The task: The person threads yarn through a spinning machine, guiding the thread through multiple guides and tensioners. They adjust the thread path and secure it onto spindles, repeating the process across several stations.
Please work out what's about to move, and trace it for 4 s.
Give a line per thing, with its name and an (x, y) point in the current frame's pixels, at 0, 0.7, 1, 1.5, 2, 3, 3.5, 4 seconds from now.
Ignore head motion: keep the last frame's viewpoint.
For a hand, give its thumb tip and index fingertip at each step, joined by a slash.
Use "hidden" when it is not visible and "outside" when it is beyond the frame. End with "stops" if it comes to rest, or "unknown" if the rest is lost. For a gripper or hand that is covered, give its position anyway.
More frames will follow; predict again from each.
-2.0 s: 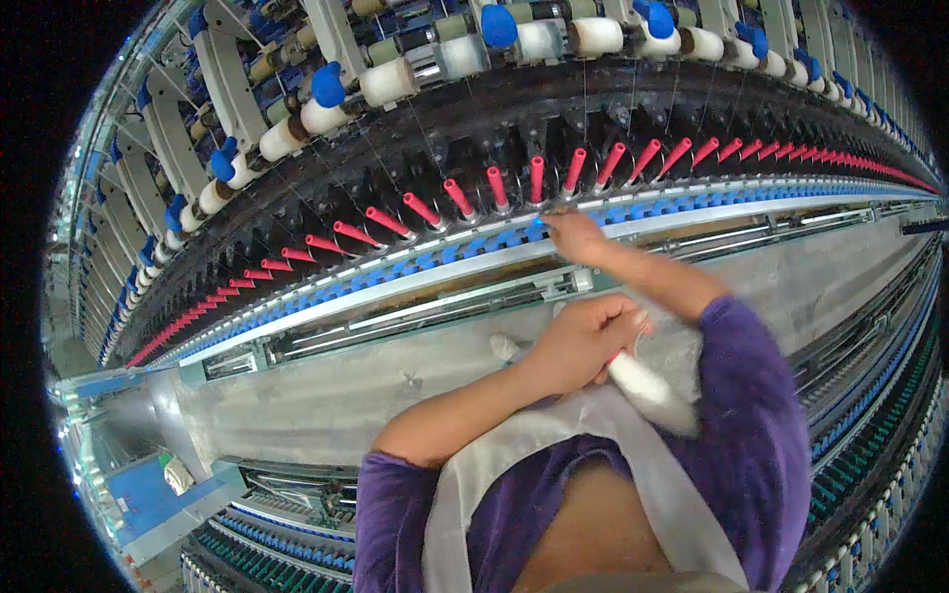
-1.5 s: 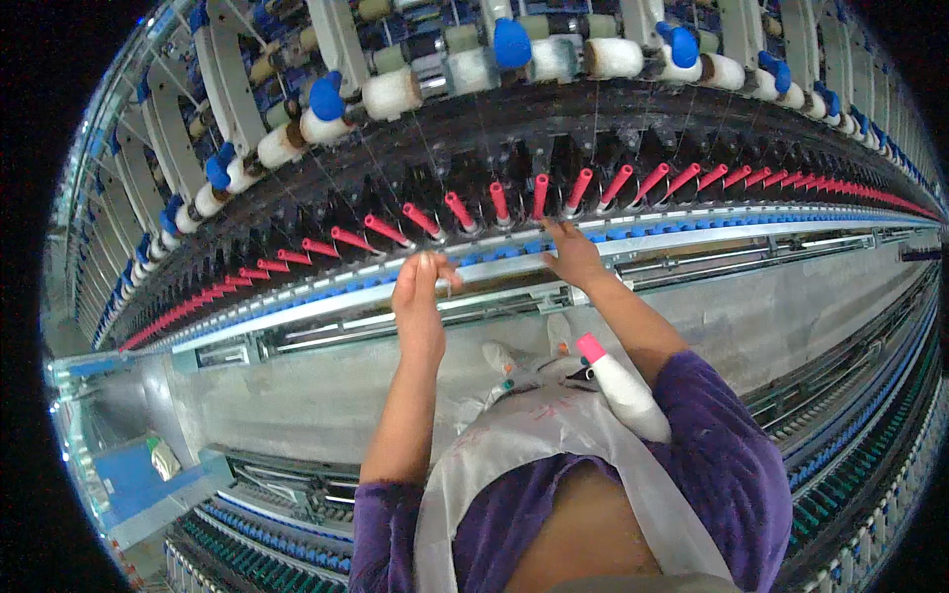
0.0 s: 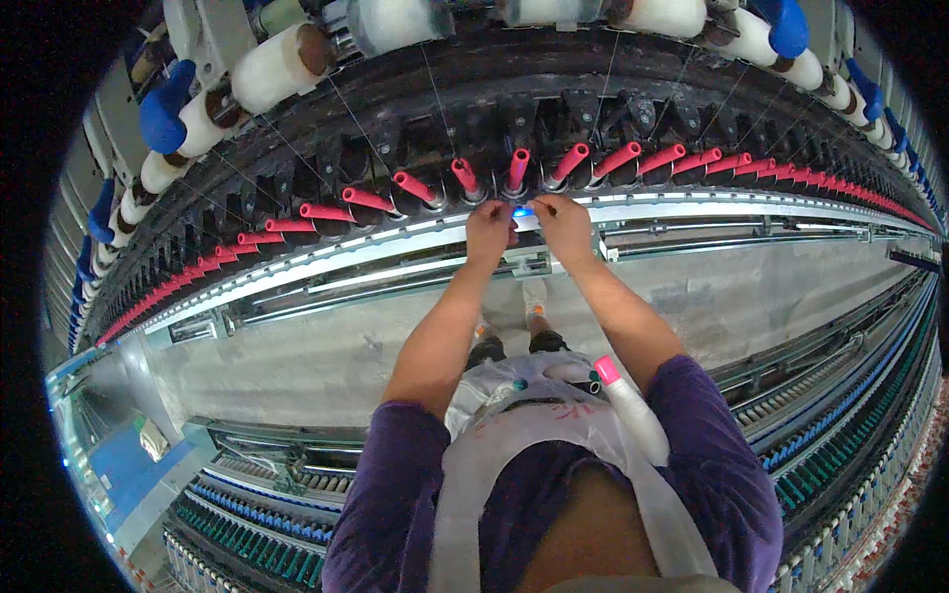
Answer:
white yarn bobbin with pink tip: (635, 414) (667, 405) (684, 415) (687, 420) (694, 479) (469, 498) (236, 501) (165, 409)
left hand: (510, 206)/(513, 214) (520, 187)/(524, 192) (516, 209)/(508, 190) (541, 269)/(546, 272) (540, 100)/(546, 92) (447, 487)/(448, 471) (208, 483)/(218, 477) (157, 474)/(158, 464)
right hand: (535, 205)/(539, 203) (579, 220)/(566, 214) (606, 241)/(595, 226) (566, 217)/(560, 213) (651, 224)/(645, 209) outside (203, 379)/(202, 372) (203, 463)/(208, 463)

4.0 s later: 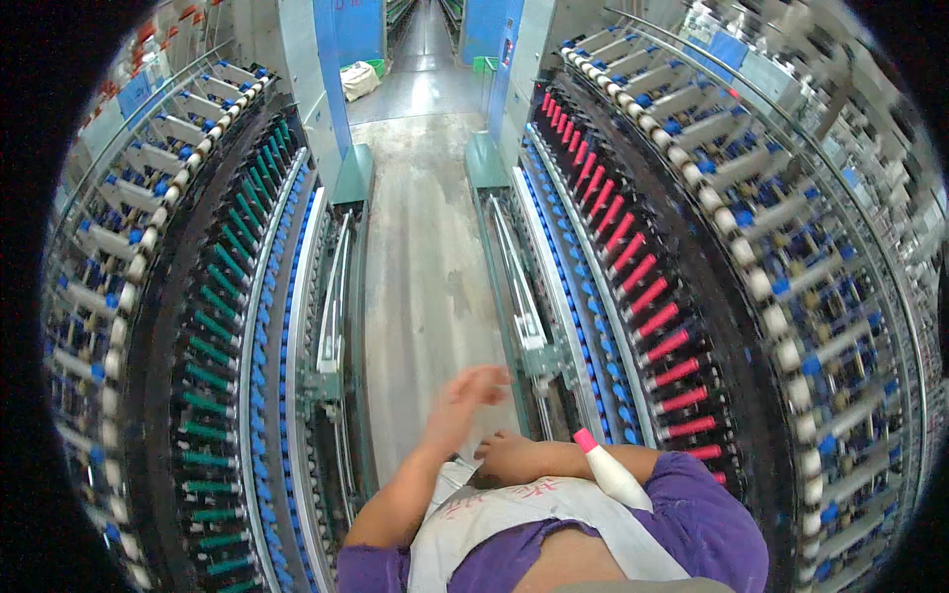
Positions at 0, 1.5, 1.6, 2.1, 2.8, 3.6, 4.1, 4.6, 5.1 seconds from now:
white yarn bobbin with pink tip: (614, 473) (497, 82) (495, 81) (484, 82) (471, 83) (482, 69) (484, 61) (483, 63) (484, 75)
white cotton fiber wad: hidden hidden hidden hidden hidden (577, 66) (574, 68) (532, 77) (479, 108)
left hand: (485, 374)/(499, 372) (570, 64)/(572, 63) (570, 64)/(573, 64) (519, 91)/(523, 91) (564, 64)/(564, 66) (558, 64)/(559, 66) (565, 60)/(564, 65) (527, 72)/(532, 76) (477, 106)/(478, 110)
right hand: (488, 488)/(477, 481) (520, 80)/(520, 83) (521, 79)/(520, 82) (557, 70)/(557, 72) (575, 75)/(572, 73) (569, 71)/(568, 70) (566, 64)/(564, 65) (560, 65)/(560, 68) (569, 65)/(569, 69)

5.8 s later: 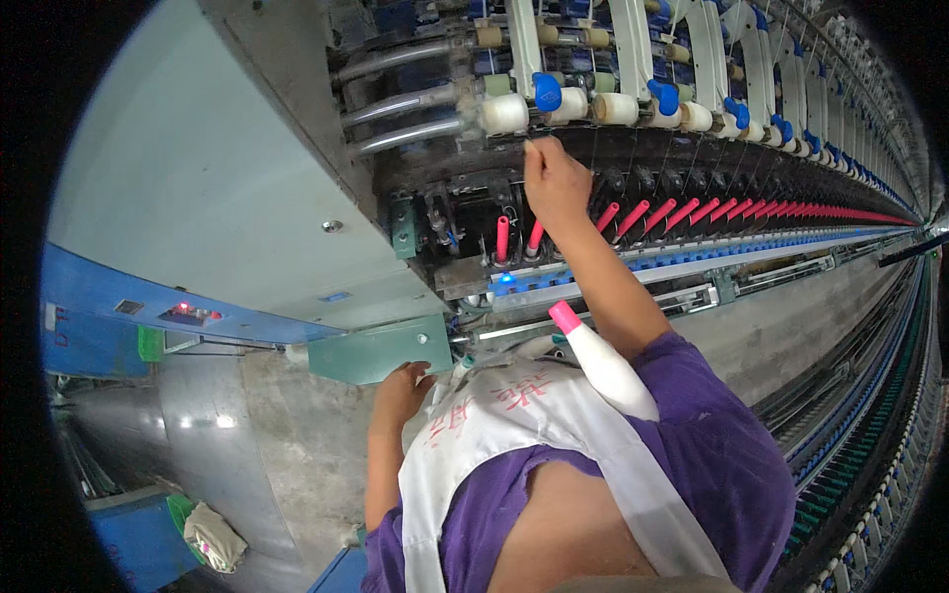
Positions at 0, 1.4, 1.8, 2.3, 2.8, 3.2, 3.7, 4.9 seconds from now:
white yarn bobbin with pink tip: (605, 365) (670, 384) (668, 371) (698, 384) (698, 389) (699, 392) (695, 394) (692, 383)
grey drafting arm with blue handle: (526, 42) outside outside outside hidden hidden hidden hidden
beige double-ended top roller: (520, 36) (520, 36) (518, 21) (540, 205) (526, 265) (527, 286) stops
white cotton fiber clump: hidden (480, 2) (518, 98) (552, 212) (534, 276) (535, 294) (532, 289) (538, 284)
right hand: (527, 151)/(534, 155) (556, 271)/(558, 270) (562, 257)/(564, 259) (614, 250)/(617, 248) (567, 290)/(572, 289) (571, 284)/(578, 285) (562, 299)/(568, 301) (560, 287)/(570, 292)

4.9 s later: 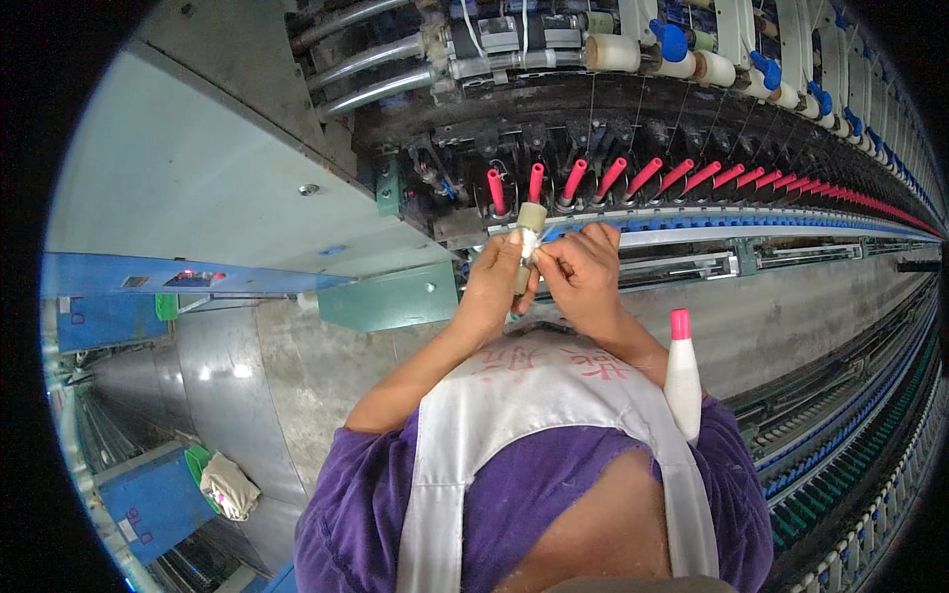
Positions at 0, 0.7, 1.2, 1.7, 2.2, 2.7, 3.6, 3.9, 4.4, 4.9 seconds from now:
white yarn bobbin with pink tip: (684, 380) (689, 383) (671, 381) (683, 375) (694, 379) (667, 380) (674, 363) stops
beige double-ended top roller: (526, 248) (470, 236) (492, 251) (294, 360) (413, 252) (490, 265) (486, 241) (465, 261) (488, 217) (520, 100)
white cotton fiber clump: (529, 245) (475, 236) (497, 261) (305, 369) (406, 258) (490, 264) (495, 246) (471, 272) (471, 232) hidden
left hand: (517, 235)/(530, 253) (439, 227)/(464, 237) (464, 238)/(487, 256) (296, 301)/(322, 265) (404, 258)/(409, 262) (489, 261)/(499, 270) (497, 262)/(488, 272) (473, 292)/(459, 300) (488, 221)/(496, 229) (477, 320)/(472, 320)
right hand: (543, 254)/(554, 261) (547, 264)/(552, 263) (514, 266)/(520, 268) (657, 248)/(652, 244) (549, 359)/(554, 353) (483, 287)/(476, 255) (507, 218)/(498, 219) (485, 235)/(466, 240) (515, 202)/(504, 228) (559, 103)/(556, 94)

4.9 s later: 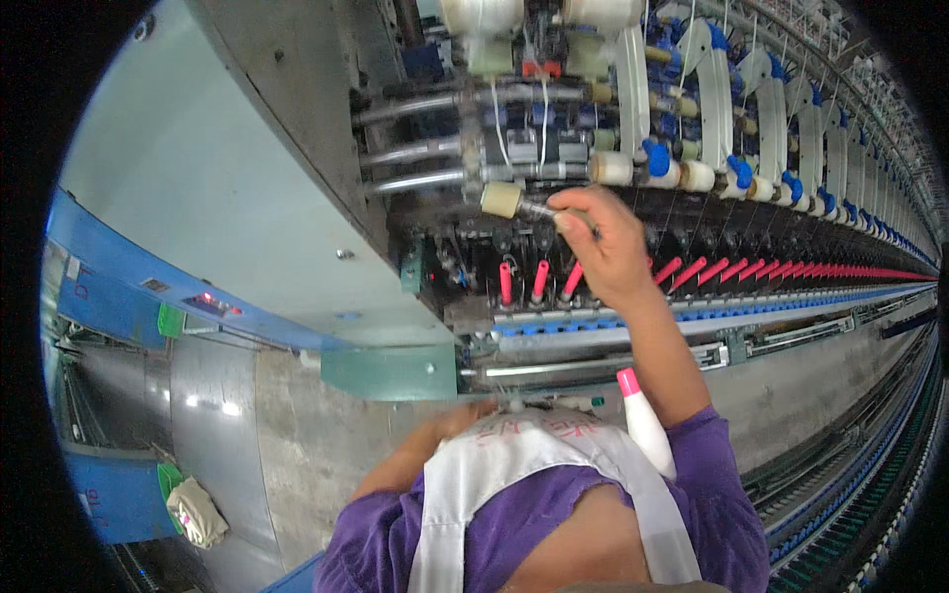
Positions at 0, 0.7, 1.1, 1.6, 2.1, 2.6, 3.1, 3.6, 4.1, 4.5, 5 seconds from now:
white yarn bobbin with pink tip: (645, 425) (633, 399) (651, 416) (640, 424) (635, 411) (620, 431) (598, 415) (576, 460) (578, 470) (591, 471) (590, 474)
grey drafting arm with blue handle: (543, 22) (543, 22) (543, 22) (525, 41) (530, 78) (535, 114) (586, 140) stops
beige double-ended top roller: (534, 209) (541, 54) (545, 52) (545, 52) hidden hidden hidden hidden hidden hidden hidden
left hand: (476, 398)/(471, 398) (494, 69)/(449, 4) outside outside (639, 95)/(589, 108) (595, 145)/(581, 141) (583, 424)/(609, 411) (479, 327)/(486, 329) (488, 326)/(493, 328) (488, 318)/(489, 320) (500, 316)/(499, 319)
right hand: (563, 217)/(562, 209) (572, 31)/(582, 28) outside (589, 16)/(568, 5) (547, 178)/(550, 150) (499, 272)/(506, 269) (541, 355)/(538, 332) (516, 316)/(519, 300) (497, 311)/(504, 306) (522, 328)/(514, 308) (520, 327)/(513, 305)

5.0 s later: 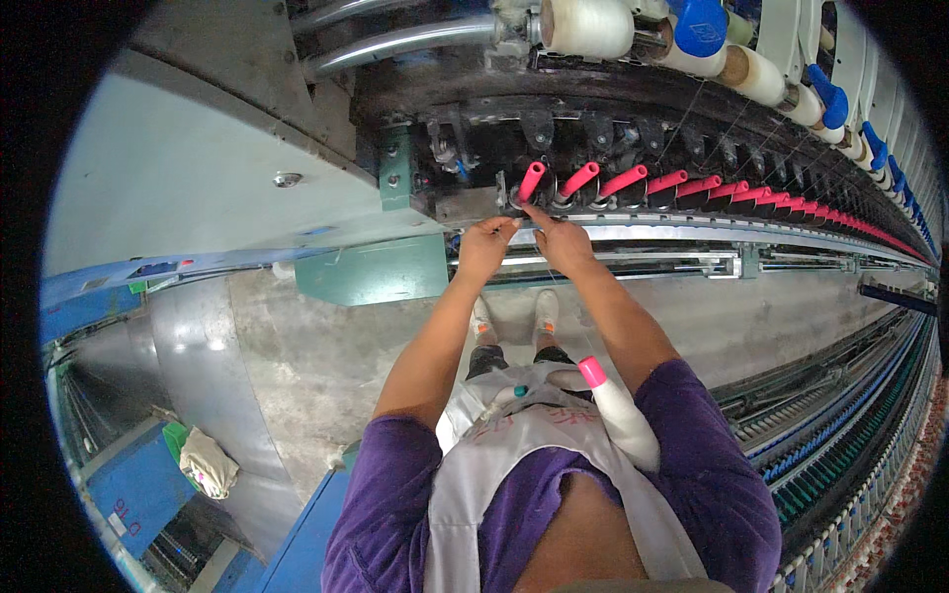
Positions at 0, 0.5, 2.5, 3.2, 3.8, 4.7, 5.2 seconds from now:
white yarn bobbin with pink tip: (621, 417) (599, 415) (678, 426) (713, 451) (725, 459) (731, 468) (758, 411)
left hand: (515, 222)/(512, 224) (493, 231)/(496, 233) (525, 221)/(506, 192) (572, 53)/(544, 31) (569, 38)/(539, 16) (482, 49)/(480, 63) (398, 364)/(389, 369)
right hand: (538, 234)/(529, 205) (518, 196)/(520, 198) (597, 172)/(589, 167) (697, 177)/(717, 161) (681, 164)/(692, 158) (646, 51)/(655, 45) outside

